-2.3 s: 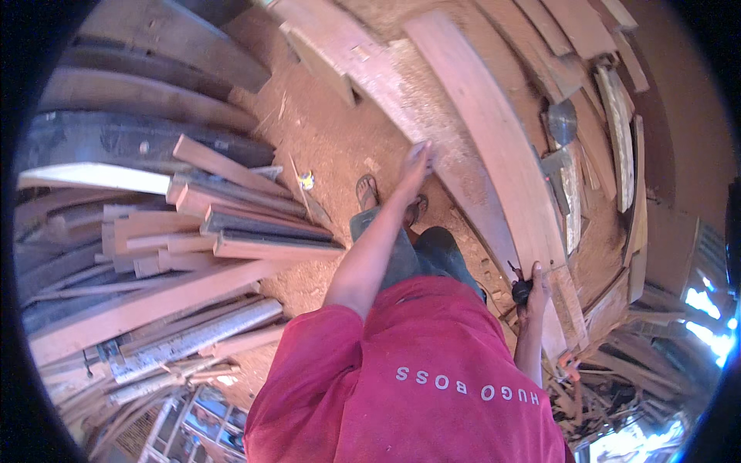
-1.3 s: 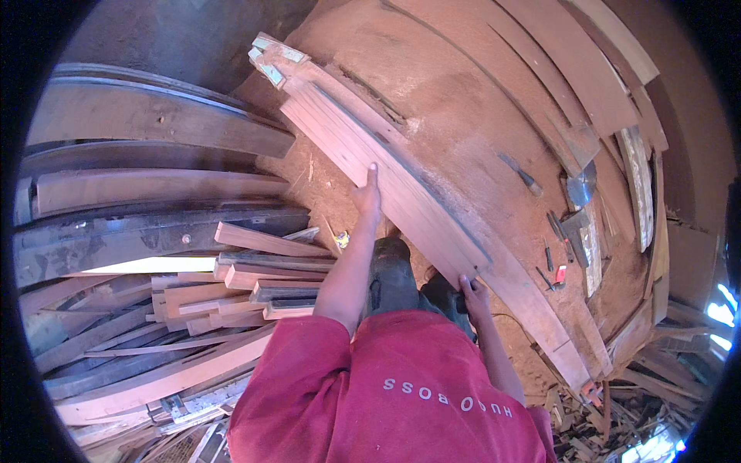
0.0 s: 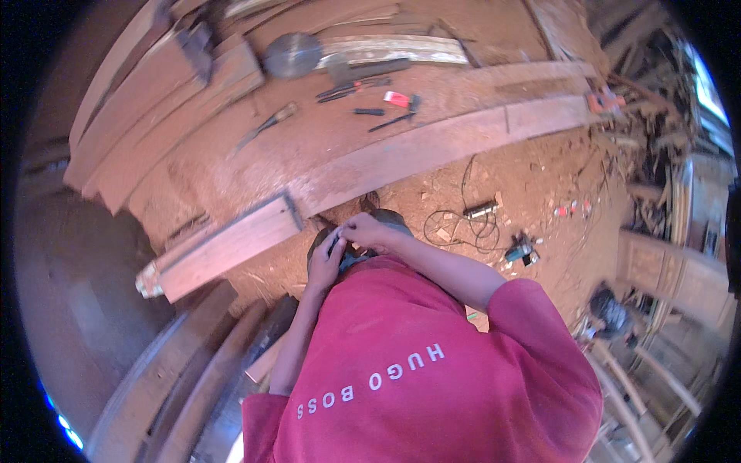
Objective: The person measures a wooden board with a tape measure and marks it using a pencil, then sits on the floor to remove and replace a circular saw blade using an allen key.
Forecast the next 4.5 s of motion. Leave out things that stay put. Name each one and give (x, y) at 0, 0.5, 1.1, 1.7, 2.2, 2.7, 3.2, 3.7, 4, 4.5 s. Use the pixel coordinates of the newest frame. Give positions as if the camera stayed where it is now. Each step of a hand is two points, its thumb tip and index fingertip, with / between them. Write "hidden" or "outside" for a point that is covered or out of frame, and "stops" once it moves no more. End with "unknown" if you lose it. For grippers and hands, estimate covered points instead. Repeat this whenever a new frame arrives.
tape measure with yellow blade: (340, 247) (305, 273) (275, 297) (245, 198) (263, 173) stops
dark blue pencil: (391, 122) (391, 122) (378, 129) (384, 231) (328, 286) (310, 281) (308, 275) (316, 245) (305, 225) (306, 219)
left hand: (344, 241)/(342, 227) (312, 272)/(308, 270) (280, 292)/(278, 291) (250, 201)/(247, 197) (267, 179)/(266, 172) stops
right hand: (340, 234)/(342, 238) (416, 173)/(414, 170) (385, 129)/(380, 123) (381, 231)/(386, 229) (336, 284)/(343, 278) (325, 279)/(329, 269) (323, 274)/(328, 264) (315, 239)/(320, 235) (292, 210)/(295, 204) (289, 205)/(293, 201)

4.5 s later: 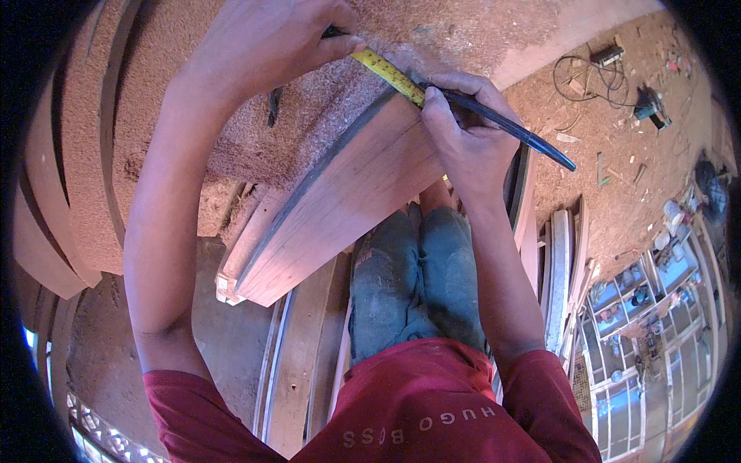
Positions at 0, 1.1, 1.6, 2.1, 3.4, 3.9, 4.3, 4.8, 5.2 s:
tape measure with yellow blade: (332, 34) (333, 33) (332, 33) (331, 33) (333, 32) (334, 30) (333, 29) (333, 28) (331, 114)
dark blue pencil: (505, 123) (496, 124) (495, 125) (493, 130) (493, 130) (494, 128) (496, 126) (496, 125) (589, 144)
left hand: (346, 42)/(327, 32) (345, 44)/(331, 34) (350, 44)/(335, 33) (348, 42)/(335, 31) (349, 43)/(339, 26) (351, 40)/(343, 23) (352, 40)/(342, 22) (346, 39)/(335, 25) (342, 126)/(326, 111)
right hand: (431, 93)/(436, 82) (429, 93)/(436, 84) (427, 92)/(435, 83) (426, 95)/(434, 85) (427, 95)/(435, 88) (428, 94)/(437, 83) (429, 93)/(436, 83) (428, 91)/(435, 82) (549, 110)/(523, 100)

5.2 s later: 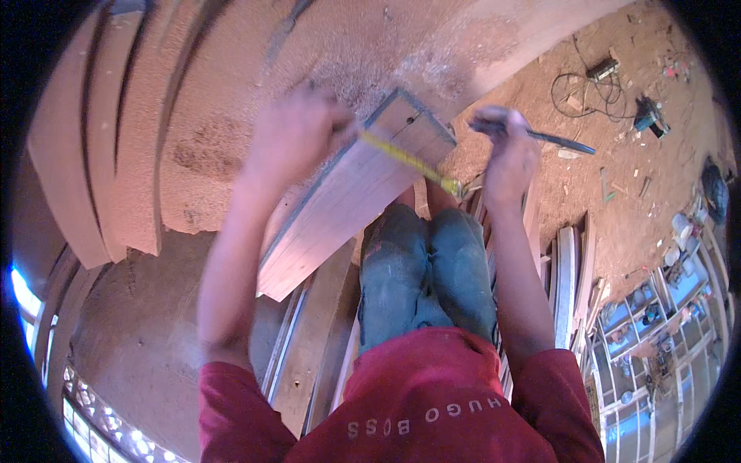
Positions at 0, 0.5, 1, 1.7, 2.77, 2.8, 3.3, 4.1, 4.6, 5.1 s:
tape measure with yellow blade: (339, 126) (415, 236) (623, 92) outside hidden hidden hidden hidden hidden hidden
dark blue pencil: (535, 135) (596, 234) (654, 215) (688, 178) hidden hidden (673, 147) (604, 298) (607, 271) (625, 304)
left hand: (347, 135)/(337, 125) (437, 237)/(423, 215) (637, 97)/(626, 79) unknown
right hand: (506, 115)/(487, 110) (587, 251)/(585, 233) (643, 235)/(649, 222) (684, 189)/(684, 184) unknown

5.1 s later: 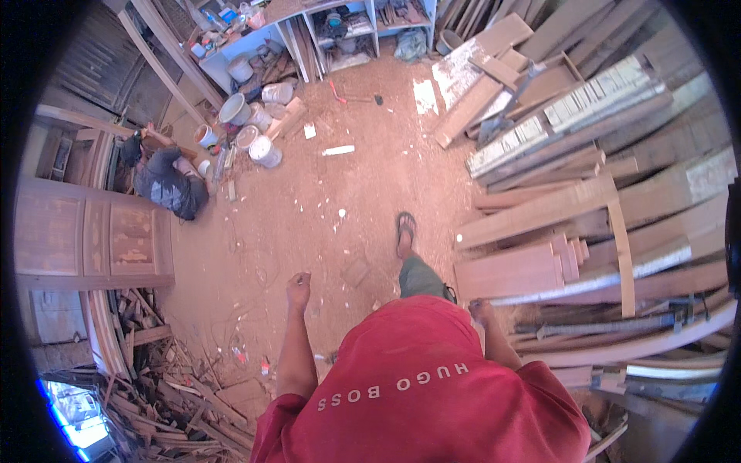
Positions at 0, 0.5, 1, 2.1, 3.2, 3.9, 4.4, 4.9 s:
dark blue pencil: (492, 253) (448, 128) hidden hidden hidden hidden hidden hidden
teal power tool with white cord: (335, 23) (335, 23) (335, 23) (335, 23) (335, 23) (335, 23) (335, 24) (350, 16)
left hand: (309, 277)/(308, 277) (342, 235)/(339, 237) (313, 98)/(312, 105) (387, 75)/(385, 78) stops
right hand: (468, 306)/(470, 303) (444, 131)/(445, 130) (425, 85)/(431, 90) (355, 33)/(355, 32) (363, 17)/(357, 14) (347, 28)/(347, 24) (325, 16)/(328, 18) (342, 9)/(343, 12)

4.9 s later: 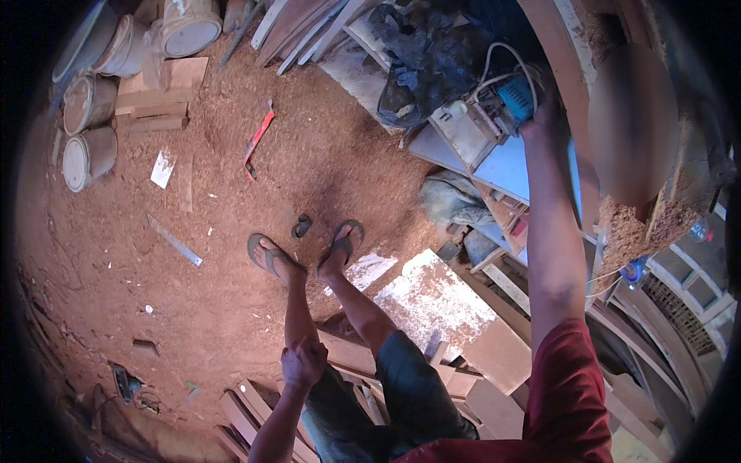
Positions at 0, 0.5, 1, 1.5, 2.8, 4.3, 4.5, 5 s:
teal power tool with white cord: (515, 98) (516, 118) (514, 101) (459, 65) (479, 72) stops
left hand: (318, 347)/(314, 346) (317, 347)/(314, 347) (320, 346)/(317, 346) (317, 349)/(314, 348) (302, 353)/(295, 348) (319, 358)/(313, 356) (329, 359)/(321, 355) (317, 351)/(305, 347)
right hand: (542, 70)/(527, 64) (544, 97)/(533, 90) (544, 72)/(527, 64) (494, 21)/(519, 35) (553, 24)/(543, 22) (532, 102)/(555, 101) (438, 244)/(460, 222) (371, 331)/(383, 326)

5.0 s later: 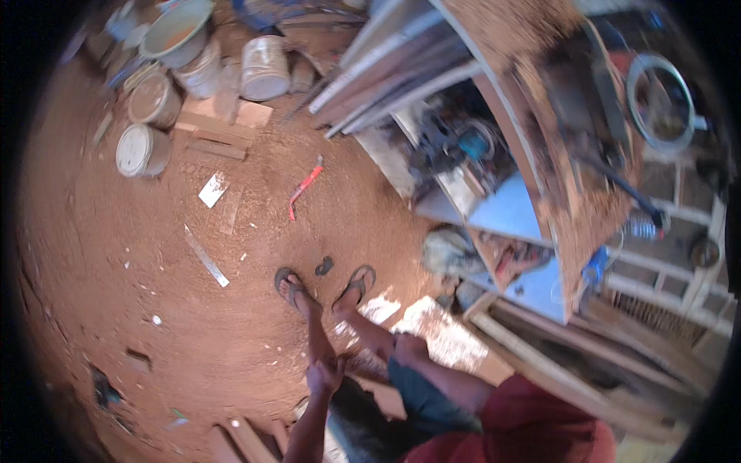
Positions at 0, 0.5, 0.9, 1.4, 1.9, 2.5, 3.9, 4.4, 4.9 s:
left hand: (340, 361)/(328, 360) (315, 380)/(306, 367) (193, 359)/(189, 349) (227, 418)/(225, 414) (149, 438)/(150, 434) (82, 369)/(85, 369) unknown
right hand: (388, 346)/(397, 344) (392, 373)/(391, 356) (447, 361)/(443, 354) (415, 384)/(411, 382) (232, 356)/(234, 343) (119, 258)/(130, 252) unknown

